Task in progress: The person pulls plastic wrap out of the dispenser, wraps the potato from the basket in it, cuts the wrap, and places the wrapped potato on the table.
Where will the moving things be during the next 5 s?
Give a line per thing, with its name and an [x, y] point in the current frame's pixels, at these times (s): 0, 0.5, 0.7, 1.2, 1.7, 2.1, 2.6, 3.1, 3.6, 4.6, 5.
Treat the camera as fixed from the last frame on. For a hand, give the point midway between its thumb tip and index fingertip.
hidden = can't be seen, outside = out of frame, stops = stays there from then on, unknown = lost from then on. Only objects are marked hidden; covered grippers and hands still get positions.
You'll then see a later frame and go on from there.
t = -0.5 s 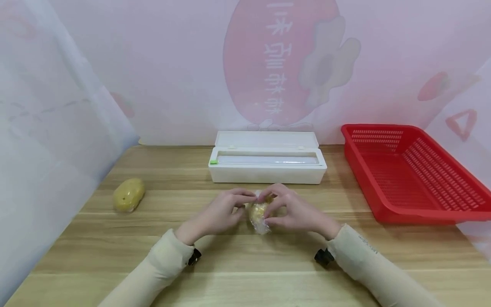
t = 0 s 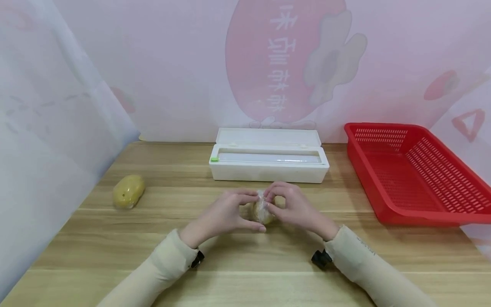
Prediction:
left hand: [254, 212] [251, 209] [251, 209] [249, 203] [251, 208] [247, 208] [247, 209] [248, 210] [250, 206] [248, 193] [252, 199]

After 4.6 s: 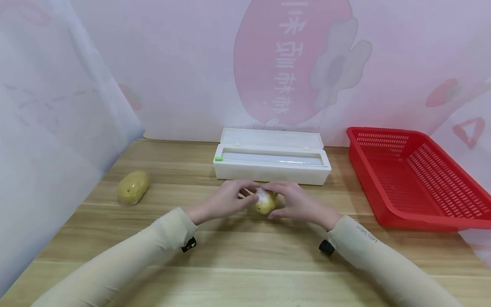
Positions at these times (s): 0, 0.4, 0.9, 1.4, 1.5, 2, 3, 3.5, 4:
yellow potato in plastic wrap: [265, 202] [265, 199] [267, 209] [269, 212] [270, 212] [272, 213] [270, 213] [270, 213] hidden
left hand: [251, 192] [255, 198] [259, 207] [257, 209] [257, 209] [263, 208] [258, 209] [258, 210] unknown
right hand: [255, 201] [255, 198] [260, 200] [263, 200] [264, 201] [265, 210] stops

